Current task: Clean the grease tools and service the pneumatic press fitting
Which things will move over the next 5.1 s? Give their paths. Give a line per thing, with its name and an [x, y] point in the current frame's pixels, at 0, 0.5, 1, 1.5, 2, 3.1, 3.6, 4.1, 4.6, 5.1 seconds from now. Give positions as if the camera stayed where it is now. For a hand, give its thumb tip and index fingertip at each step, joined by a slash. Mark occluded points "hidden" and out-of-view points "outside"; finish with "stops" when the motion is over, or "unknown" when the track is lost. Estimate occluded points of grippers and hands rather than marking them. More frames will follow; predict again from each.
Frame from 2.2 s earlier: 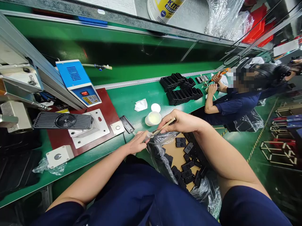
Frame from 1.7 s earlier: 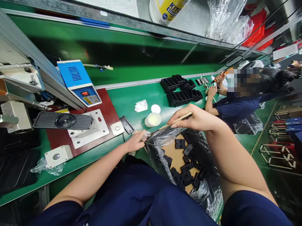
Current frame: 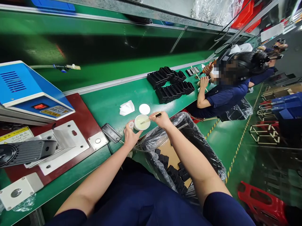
wooden-handled grease spatula: [151, 119] [154, 119] [170, 126] [157, 133] [148, 133] [147, 144] [159, 120] [154, 118] [154, 122] [154, 122]
clear plastic syringe barrel: [131, 126] [131, 125] [131, 134] [131, 140] [132, 141] [134, 145] [128, 132] [133, 125] [135, 128] [135, 128]
left hand: [142, 130]/[133, 122] [142, 130]/[133, 121] [136, 137]/[132, 139] [134, 141]/[131, 144] [137, 143]/[132, 146] [136, 149]/[134, 151] [136, 138]/[131, 131] [143, 131]/[134, 121] [144, 128]/[136, 125] [144, 128]/[135, 127]
right hand: [148, 118]/[149, 117] [153, 116]/[155, 117] [177, 126]/[175, 122] [157, 133]/[158, 129] [143, 134]/[146, 132] [145, 154]/[141, 150] [160, 119]/[162, 117] [151, 118]/[152, 118] [153, 121]/[154, 123] [152, 121]/[153, 123]

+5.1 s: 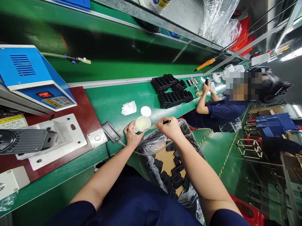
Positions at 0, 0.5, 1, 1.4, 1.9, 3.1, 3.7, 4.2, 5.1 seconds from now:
wooden-handled grease spatula: [158, 125] [154, 123] [153, 124] [156, 123] [180, 127] [168, 140] [158, 142] [162, 151] [177, 125]
clear plastic syringe barrel: [135, 129] [134, 129] [134, 129] [134, 129] [134, 133] [137, 140] [137, 148] [137, 152] [133, 135]
left hand: [144, 130]/[136, 128] [144, 130]/[136, 127] [143, 130]/[135, 126] [143, 130]/[135, 127] [137, 134]/[134, 133] [135, 142]/[137, 142] [134, 155]/[138, 147] [132, 156]/[142, 152] [134, 141]/[135, 142]
right hand: [156, 123]/[157, 125] [153, 122]/[153, 123] [151, 122]/[152, 123] [157, 120]/[159, 122] [187, 127]/[185, 126] [169, 140]/[169, 137] [155, 148]/[153, 143] [160, 165]/[154, 154] [182, 126]/[180, 122]

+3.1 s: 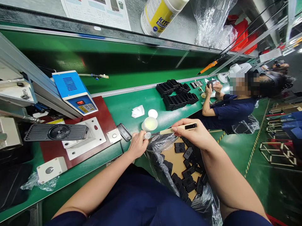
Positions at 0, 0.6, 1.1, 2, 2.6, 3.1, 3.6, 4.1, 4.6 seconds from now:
wooden-handled grease spatula: [172, 130] [164, 133] [167, 138] [178, 119] [158, 122] [160, 124] [161, 125] [179, 124] [178, 130]
clear plastic syringe barrel: [147, 136] [147, 142] [147, 145] [143, 133] [141, 126] [141, 125] [141, 125] [141, 130] [146, 132]
left hand: [145, 138]/[147, 138] [145, 148]/[148, 141] [144, 147]/[151, 145] [144, 137]/[145, 139] [149, 134]/[141, 123] [150, 131]/[143, 123] [150, 131]/[143, 123] [145, 132]/[142, 131] [146, 135]/[147, 134]
right hand: [172, 129]/[172, 129] [162, 137]/[160, 135] [165, 147]/[161, 142] [182, 119]/[181, 117] [157, 121]/[158, 122] [159, 122]/[160, 123] [162, 122]/[163, 124] [181, 122]/[180, 122] [184, 129]/[182, 128]

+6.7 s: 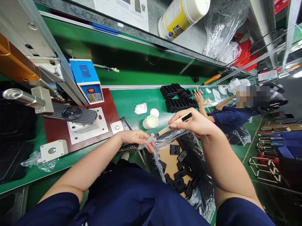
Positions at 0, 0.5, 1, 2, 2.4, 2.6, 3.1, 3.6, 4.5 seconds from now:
wooden-handled grease spatula: [171, 127] [170, 131] [174, 136] [201, 133] [181, 122] [167, 121] [161, 120] [160, 121] [165, 120]
clear plastic syringe barrel: [147, 141] [147, 146] [146, 151] [144, 144] [139, 134] [139, 128] [144, 123] [141, 124] [140, 123]
left hand: [147, 144]/[155, 147] [146, 147]/[155, 152] [146, 151]/[154, 158] [144, 145]/[150, 150] [143, 139]/[142, 140] [145, 133]/[141, 131] [152, 129]/[146, 118] [151, 126]/[143, 121] [149, 127]/[142, 122]
right hand: [169, 128]/[168, 125] [172, 135]/[169, 131] [174, 141]/[169, 135] [204, 138]/[200, 133] [182, 123]/[182, 122] [167, 120]/[167, 121] [160, 120]/[160, 120] [158, 120]/[158, 121] [167, 117]/[167, 120]

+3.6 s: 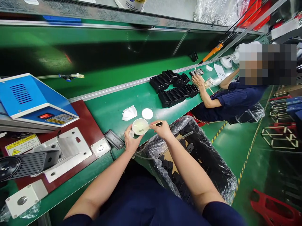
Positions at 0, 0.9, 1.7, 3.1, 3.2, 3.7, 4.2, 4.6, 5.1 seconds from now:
wooden-handled grease spatula: [151, 126] [155, 126] [175, 133] [150, 134] [152, 135] [166, 139] [153, 136] [152, 140] [151, 139]
clear plastic syringe barrel: [131, 134] [128, 135] [138, 138] [138, 141] [138, 142] [138, 141] stops
left hand: [143, 133]/[133, 130] [140, 136]/[130, 133] [140, 140]/[141, 140] [142, 144]/[141, 145] stops
right hand: [149, 126]/[150, 126] [157, 123]/[159, 124] [181, 127]/[182, 129] [144, 137]/[148, 135] [147, 141]/[149, 137] [165, 143]/[166, 135] [147, 141]/[150, 138] [146, 146]/[148, 143] [142, 145]/[145, 142]

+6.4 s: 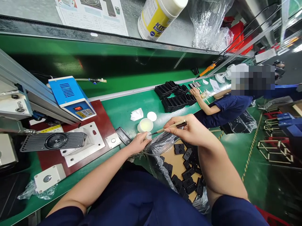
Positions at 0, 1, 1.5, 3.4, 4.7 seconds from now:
wooden-handled grease spatula: [169, 128] [161, 130] [180, 128] [170, 122] [165, 129]
left hand: [152, 138]/[150, 140] [151, 138]/[150, 140] [152, 135]/[150, 139] [152, 140]/[152, 133] [155, 143]/[157, 146]
right hand: [164, 130]/[163, 130] [158, 131]/[159, 133] [180, 127]/[180, 127] [162, 120]/[165, 121] [162, 132]/[165, 129]

